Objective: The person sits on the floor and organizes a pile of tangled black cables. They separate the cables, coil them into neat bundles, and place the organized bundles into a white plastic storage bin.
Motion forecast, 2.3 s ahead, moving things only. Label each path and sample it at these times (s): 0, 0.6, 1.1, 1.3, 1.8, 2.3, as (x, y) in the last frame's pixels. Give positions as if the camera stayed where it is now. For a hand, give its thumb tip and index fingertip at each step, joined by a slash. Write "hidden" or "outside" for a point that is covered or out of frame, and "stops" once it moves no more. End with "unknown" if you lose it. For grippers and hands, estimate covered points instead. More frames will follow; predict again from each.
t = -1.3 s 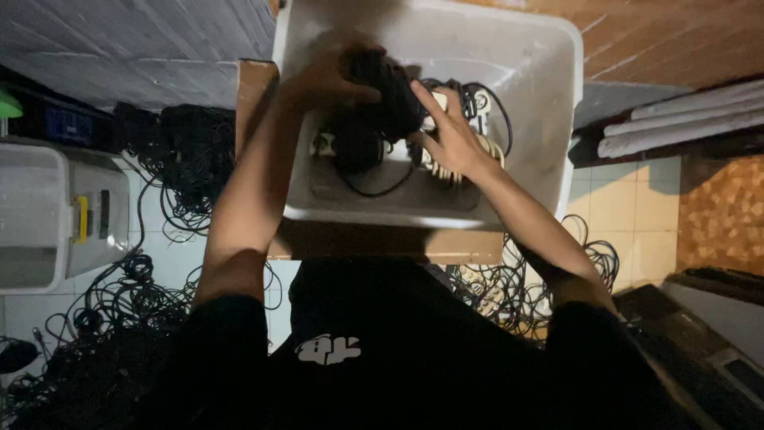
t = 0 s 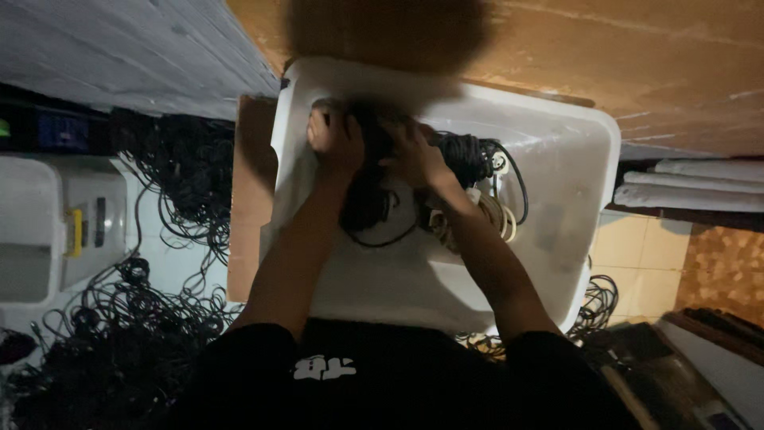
power strip wrapped in thick black cable: (371, 131) (374, 208) (363, 256) (363, 256) (363, 256) hidden
left hand: (350, 117)/(340, 103) (364, 183)/(345, 154) (367, 419)/(381, 391) (375, 389)/(372, 371) (364, 389)/(367, 372) (293, 385)/(299, 375)
right hand: (385, 167)/(389, 123) (392, 272)/(386, 229) (381, 397)/(374, 378) (378, 391)/(369, 376) (360, 393)/(363, 374) outside/(327, 425)

